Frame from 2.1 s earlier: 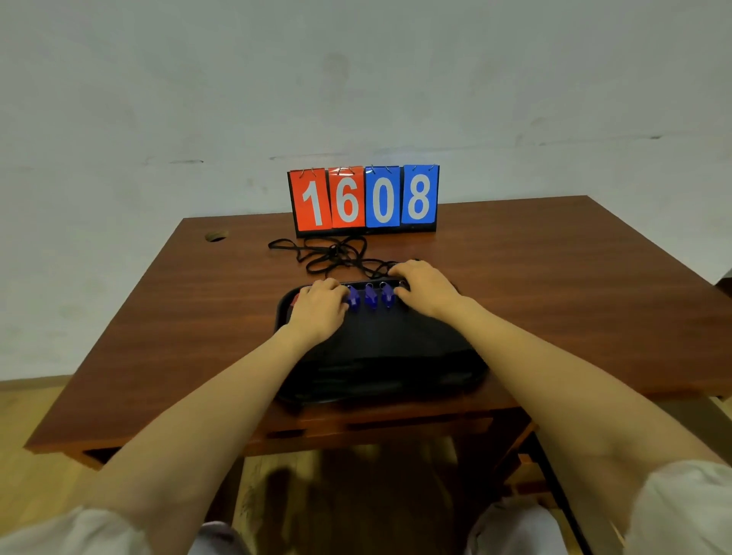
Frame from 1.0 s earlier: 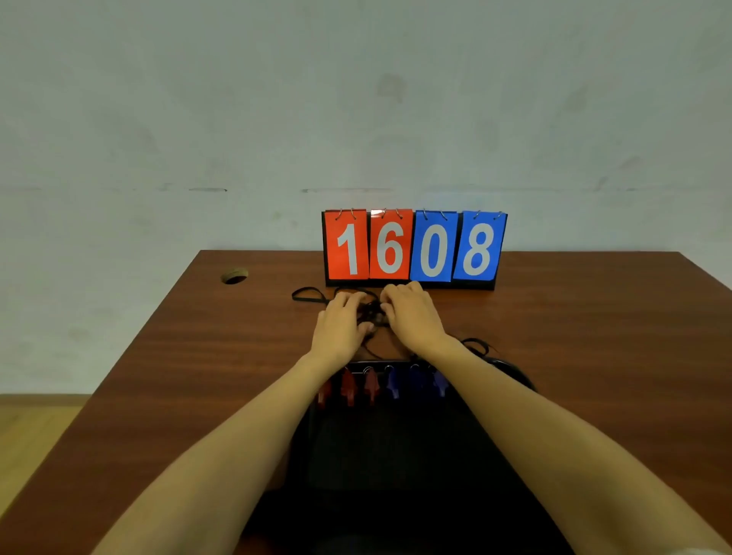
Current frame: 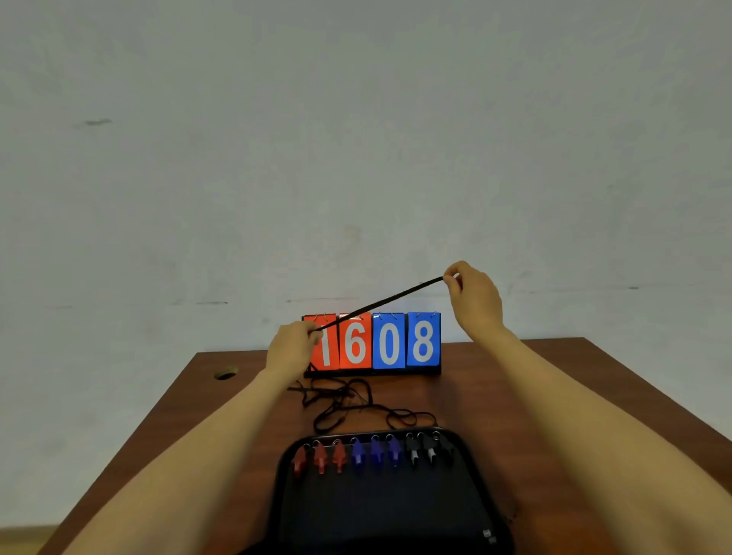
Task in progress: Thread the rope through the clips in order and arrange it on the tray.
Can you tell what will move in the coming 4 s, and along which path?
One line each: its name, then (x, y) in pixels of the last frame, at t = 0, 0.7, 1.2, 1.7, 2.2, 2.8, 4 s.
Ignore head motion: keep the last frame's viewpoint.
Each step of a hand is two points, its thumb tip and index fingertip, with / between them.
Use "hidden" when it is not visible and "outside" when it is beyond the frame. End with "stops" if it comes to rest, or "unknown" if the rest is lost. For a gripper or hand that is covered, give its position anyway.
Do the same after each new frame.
black lanyard rope: (357, 312) (356, 395) (366, 489) (380, 538) (380, 542) (376, 542) hidden
black lanyard rope: (352, 392) (352, 392) (352, 392) (352, 392) (352, 392) (352, 392) (336, 399)
left hand: (318, 329)/(318, 337) (274, 394)/(280, 402) (257, 487)/(264, 493) (268, 525)/(263, 530) (276, 537)/(272, 517) (327, 544)/(326, 511) (331, 421)/(329, 418)
right hand: (450, 273)/(448, 277) (472, 378)/(477, 384) (492, 467)/(501, 479) (497, 526)/(512, 530) (495, 527)/(503, 523) (448, 526)/(437, 498) (345, 409)/(341, 401)

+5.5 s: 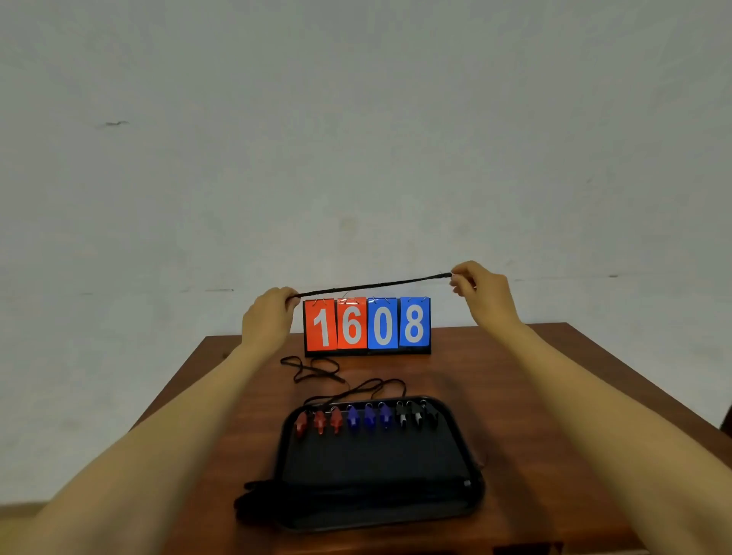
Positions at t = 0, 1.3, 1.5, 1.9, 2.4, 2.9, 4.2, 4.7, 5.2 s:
black lanyard rope: (360, 287) (369, 476) (369, 484) (369, 486) (367, 486) (367, 484) hidden hidden hidden
black lanyard rope: (312, 370) (312, 370) (312, 370) (312, 370) (312, 370) (312, 370) (322, 370) (320, 309) (346, 300)
left hand: (294, 294)/(294, 294) (267, 463)/(266, 468) (269, 473)/(264, 475) (272, 478)/(273, 467) (287, 489)/(287, 480) (329, 481)/(324, 465) (332, 375)/(333, 367) (314, 308)/(315, 320) (284, 309)/(284, 317)
right hand: (461, 275)/(455, 273) (480, 464)/(487, 477) (481, 475)/(487, 485) (477, 475)/(484, 475) (463, 482)/(464, 473) (419, 460)/(418, 446) (341, 369)/(341, 370) (369, 268)/(368, 270) (425, 279)/(425, 283)

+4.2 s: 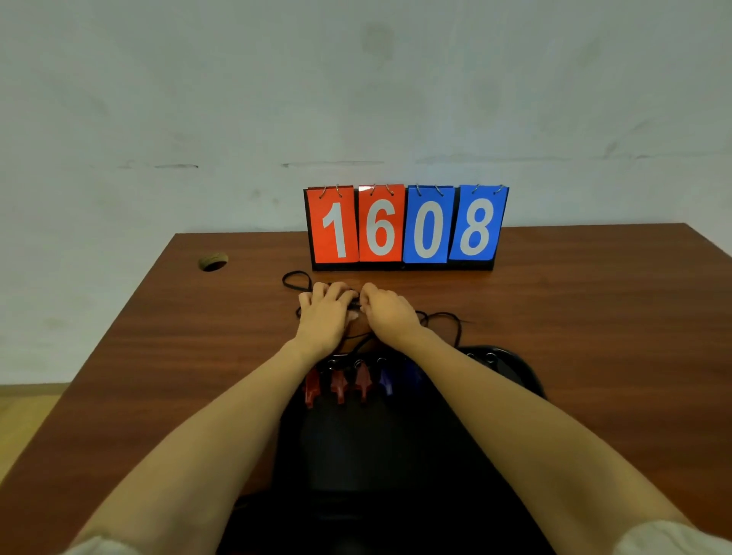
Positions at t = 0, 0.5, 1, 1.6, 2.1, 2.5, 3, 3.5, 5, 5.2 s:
black lanyard rope: (337, 298) (334, 224) (404, 230) (418, 445) (425, 527) (431, 527) (434, 523) (426, 516) hidden hidden
black lanyard rope: (429, 322) (429, 322) (429, 322) (429, 322) (429, 322) (429, 322) (429, 322) (429, 322) (389, 262) (373, 245)
left hand: (354, 308)/(354, 293) (322, 219)/(324, 239) (254, 240)/(260, 250) (271, 426)/(278, 422) (290, 493)/(288, 504) (297, 493)/(301, 492) (346, 522)/(341, 484) (392, 534)/(366, 465) (366, 267)/(364, 270) (349, 242)/(349, 243)
right hand: (366, 301)/(366, 300) (447, 137)/(440, 141) (642, 176)/(622, 185) (588, 423)/(585, 433) (587, 485)/(595, 508) (588, 490)/(600, 508) (562, 506)/(555, 467) (512, 498)/(502, 452) (449, 251)/(447, 255) (470, 218)/(470, 224)

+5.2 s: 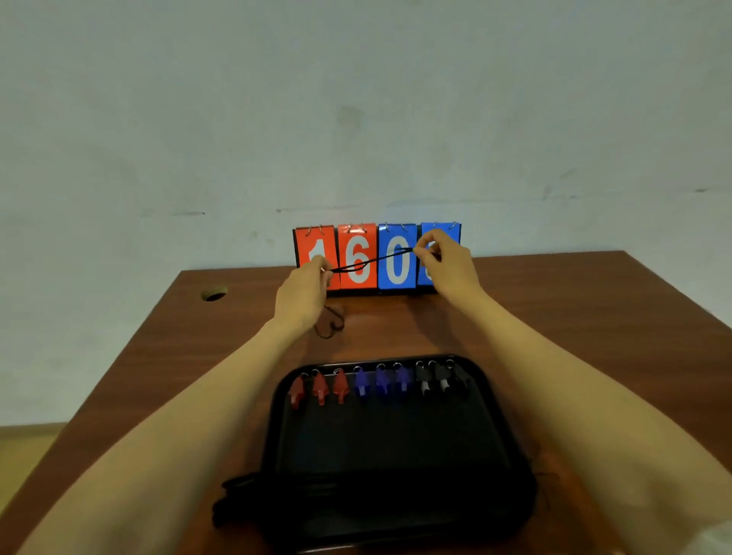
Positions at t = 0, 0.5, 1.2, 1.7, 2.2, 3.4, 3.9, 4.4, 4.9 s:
black lanyard rope: (343, 269) (362, 303) (397, 362) (349, 351) (356, 335) (358, 353) (356, 355) (366, 354) (413, 422)
left hand: (326, 267)/(326, 269) (379, 245)/(397, 250) (390, 291)/(366, 296) (353, 323)/(344, 329) (349, 325)/(348, 320) (335, 332)/(332, 330) (325, 334)/(326, 333) (343, 340)/(339, 357) (416, 346)/(420, 342)
right hand: (417, 247)/(418, 251) (425, 291)/(422, 299) (439, 311)/(420, 322) (430, 327)/(428, 339) (484, 331)/(467, 314) (453, 342)/(454, 327) (455, 347)/(445, 331) (497, 314)/(479, 305) (444, 313)/(426, 309)

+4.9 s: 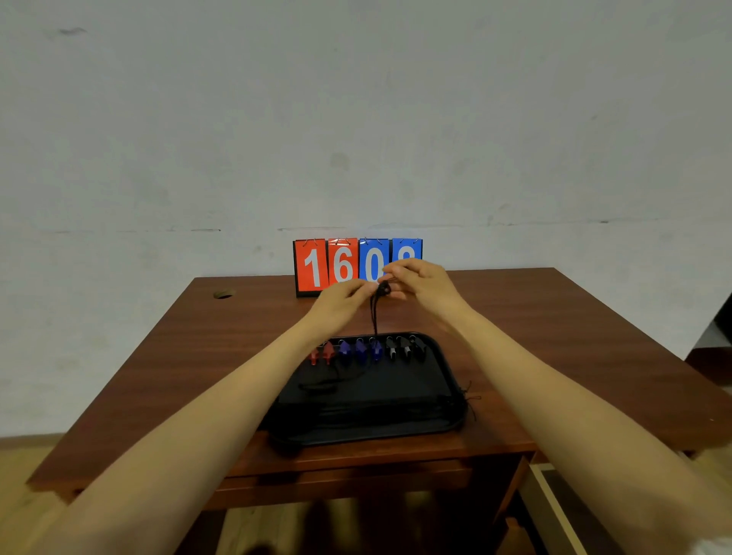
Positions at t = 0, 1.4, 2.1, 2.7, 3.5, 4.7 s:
black lanyard rope: (374, 326) (360, 289) (366, 364) (361, 396) (362, 403) hidden
left hand: (376, 283)/(381, 288) (336, 292)/(338, 300) (277, 364)/(275, 368) (260, 389)/(262, 393) (271, 389)/(269, 385) (344, 432)/(345, 429)
right hand: (394, 266)/(384, 267) (456, 253)/(446, 256) (467, 347)/(469, 356) (454, 382)/(465, 393) (450, 385)/(459, 389) (427, 372)/(430, 373)

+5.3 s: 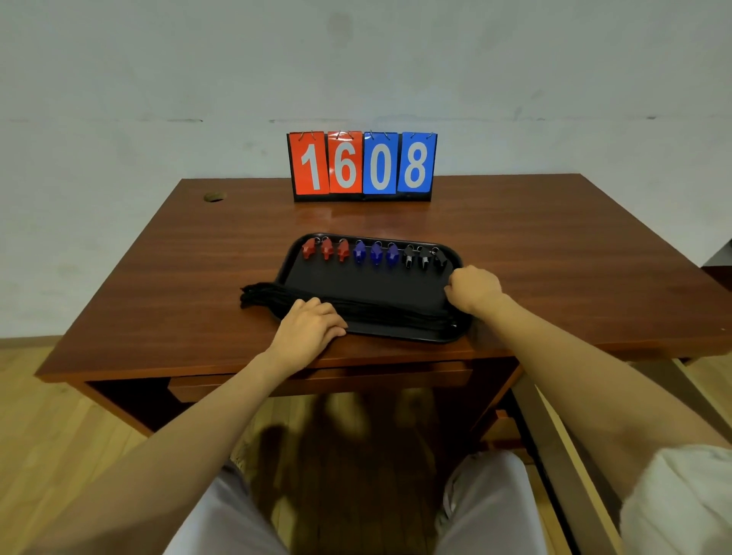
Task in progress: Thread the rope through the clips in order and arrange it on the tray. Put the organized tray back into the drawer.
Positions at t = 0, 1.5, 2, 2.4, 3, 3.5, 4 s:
black tray with whistles: (371, 286) (372, 308) (384, 313) (437, 335) (622, 459) outside outside
left hand: (343, 327)/(344, 325) (309, 291)/(309, 272) (314, 299)/(317, 271) (363, 306)/(365, 277) (531, 395)/(525, 355) (653, 498)/(625, 429) (638, 500)/(608, 438)
right hand: (451, 285)/(462, 296) (446, 273)/(441, 283) (460, 296)/(456, 287) (525, 319)/(522, 307) outside outside outside

